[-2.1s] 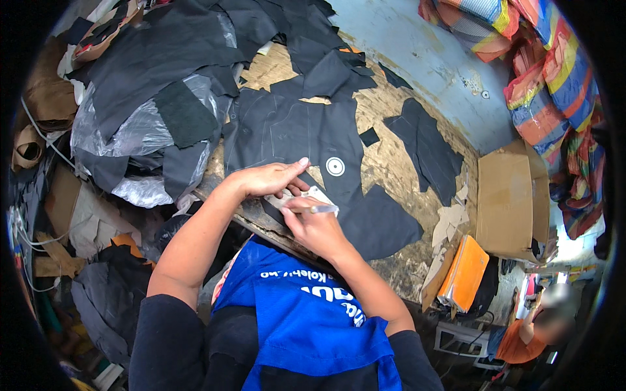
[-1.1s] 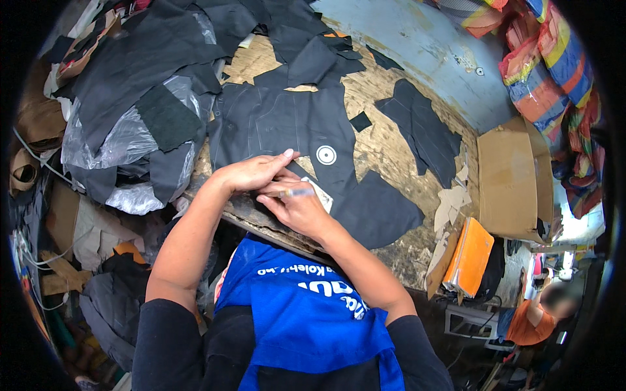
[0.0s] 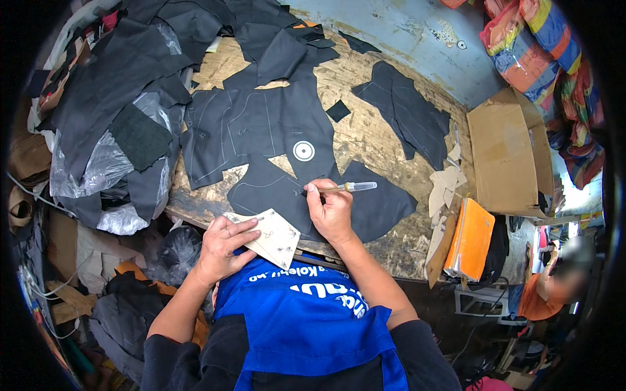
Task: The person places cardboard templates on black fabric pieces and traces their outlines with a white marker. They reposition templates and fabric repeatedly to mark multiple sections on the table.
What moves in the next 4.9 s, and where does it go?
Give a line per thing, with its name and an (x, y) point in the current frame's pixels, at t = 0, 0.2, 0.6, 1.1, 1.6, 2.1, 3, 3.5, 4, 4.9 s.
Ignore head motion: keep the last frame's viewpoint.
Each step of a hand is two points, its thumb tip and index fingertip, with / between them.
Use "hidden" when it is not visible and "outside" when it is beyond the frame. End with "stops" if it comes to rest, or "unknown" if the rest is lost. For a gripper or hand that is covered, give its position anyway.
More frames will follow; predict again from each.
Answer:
cardboard template: (269, 236) (271, 238) (326, 258) (420, 209) (353, 201) (339, 200) (332, 215) (327, 204) (333, 197) (328, 193)
marker pen with clear cap: (340, 188) (352, 233) (383, 274) (442, 255) (380, 249) (358, 245) (355, 237) (353, 220) (348, 213) (363, 164)
black fabric piece with narrow waist: (309, 209) (309, 209) (309, 209) (314, 213) (323, 215) (317, 212) (311, 210) (302, 210) stops
left hand: (253, 251)/(257, 234) (250, 246)/(257, 235) (307, 261)/(308, 245) (266, 220)/(261, 198) (295, 214)/(295, 199) (301, 215)/(297, 193) (300, 236)/(302, 223) (341, 287)/(344, 249) (345, 286)/(338, 243) (342, 239)/(338, 210)
right hand: (310, 185)/(309, 185) (309, 205)/(306, 201) (337, 260)/(347, 238) (427, 228)/(443, 224) (358, 221)/(380, 212) (344, 226)/(358, 218) (337, 226)/(352, 213) (333, 214)/(346, 198) (320, 222)/(318, 218) (346, 163)/(347, 166)

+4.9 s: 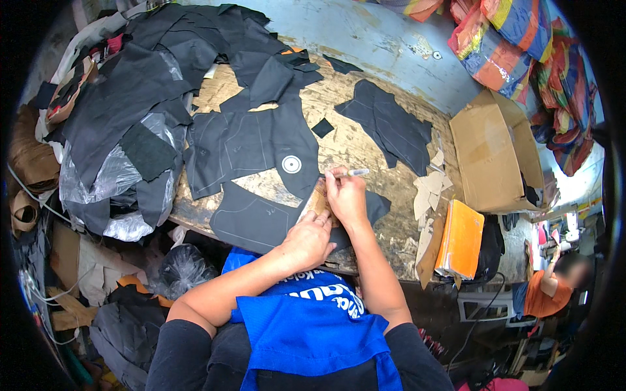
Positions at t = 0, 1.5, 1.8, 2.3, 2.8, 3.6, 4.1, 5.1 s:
cardboard template: (317, 202) (325, 204) (326, 204) (283, 183) (283, 185) (315, 223) (320, 214) (346, 224)
marker pen with clear cap: (347, 174) (335, 222) (380, 217) (373, 219) (376, 219) (365, 239) (363, 238) (368, 236)
long notched black fabric piece: (271, 80) (271, 80) (271, 80) (271, 80) (271, 80) (271, 80) (270, 80) (280, 136)
left hand: (332, 245)/(327, 218) (329, 208)/(332, 210) (330, 221)/(331, 208) (281, 205)/(269, 193) (279, 204)/(271, 196) (295, 244)/(294, 226) (262, 97)/(243, 84) (225, 124)/(242, 82)
right hand: (331, 174)/(333, 177) (315, 232)/(317, 232) (353, 215)/(353, 217) (346, 210)/(347, 211) (348, 211)/(347, 211) (331, 226)/(342, 211) (342, 220)/(353, 211) (345, 218)/(357, 207)

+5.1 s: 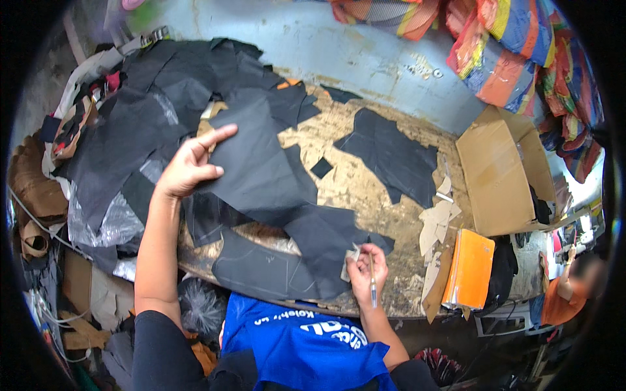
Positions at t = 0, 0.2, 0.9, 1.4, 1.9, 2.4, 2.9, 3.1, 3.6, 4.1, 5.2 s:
cardboard template: (349, 264) (328, 261) (365, 259) (402, 276) (367, 261) (373, 263) (371, 263) (372, 264) (371, 264) (370, 260) (375, 236)
marker pen with clear cap: (372, 276) (368, 274) (416, 262) (447, 278) (403, 257) (407, 262) (404, 260) (403, 261) (403, 261) (404, 264) (407, 244)
long notched black fabric piece: (274, 186) (266, 215) (273, 206) (282, 216) (287, 231) (296, 234) stops
small black fabric strip: (236, 143) (236, 143) (236, 143) (236, 143) (236, 143) (230, 124) (210, 116) (219, 133) stops
jagged black fabric piece: hidden (269, 105) (269, 105) (269, 105) (269, 105) (269, 105) (269, 105) (266, 103) (265, 115) (299, 174) (286, 216)
left hand: (217, 178)/(232, 130) (218, 213)/(225, 170) (209, 191)/(195, 155) (213, 209)/(181, 167) (232, 196)/(218, 170) (232, 126)/(230, 122) (201, 83)/(200, 94) (249, 121)/(222, 112) (250, 126)/(230, 121) (279, 220)/(282, 161) (254, 236)/(261, 200)
right hand: (348, 259)/(360, 247) (341, 257)/(360, 244) (388, 243)/(410, 230) (421, 258)/(448, 248) (379, 246)/(397, 235) (385, 247)/(401, 239) (384, 246)/(399, 239) (383, 248)/(399, 240) (383, 248)/(398, 240) (390, 247)/(399, 237) (390, 228)/(404, 219)

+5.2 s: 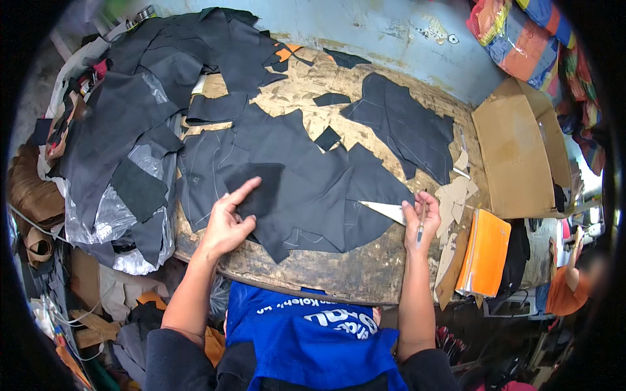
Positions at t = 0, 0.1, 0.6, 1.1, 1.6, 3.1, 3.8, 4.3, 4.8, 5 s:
cardboard template: (387, 210) (386, 211) (387, 215) (387, 214) (389, 207) (294, 233) (289, 224) (285, 232) (278, 233) (277, 233)
marker pen with clear cap: (422, 221) (421, 221) (423, 223) (423, 219) (426, 222) (343, 249) (291, 233) (279, 213) (299, 194) (306, 196)
jagged black fabric piece: (289, 191) (291, 190) (318, 59) stops
broad black fabric piece: (240, 66) (240, 66) (244, 62) (253, 42) (275, 145) (254, 223) stops
left hand: (253, 215)/(260, 175) (262, 209)/(288, 168) (246, 75)/(222, 71) (249, 41)/(251, 22) (241, 161)/(281, 84) (321, 303)/(321, 267) (319, 300)/(308, 256) (320, 300)/(307, 254) (321, 295)/(308, 246) (320, 295)/(308, 245)
right hand: (404, 203)/(419, 192) (404, 204)/(419, 194) (405, 207)/(420, 197) (405, 206)/(421, 194) (409, 206)/(424, 194) (323, 231)/(331, 217) (263, 250)/(265, 245) (257, 226)/(263, 225) (279, 201)/(283, 200) (282, 202)/(288, 201)

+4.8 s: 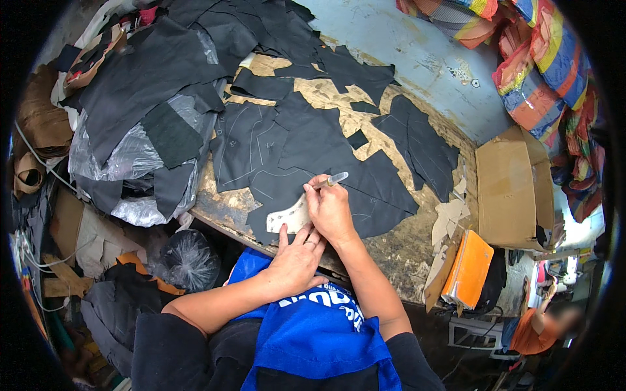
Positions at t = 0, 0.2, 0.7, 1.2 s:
cardboard template: (295, 215) (295, 215) (305, 213) (315, 214)
marker pen with clear cap: (328, 182) (333, 186) (364, 195) (361, 239)
left hand: (324, 282)/(322, 233) (323, 281)/(322, 232) (321, 281)/(321, 232) (315, 222)/(315, 201)
right hand: (308, 184)/(311, 184) (310, 187)/(314, 187) (343, 192)/(345, 196) (323, 238)/(325, 235)

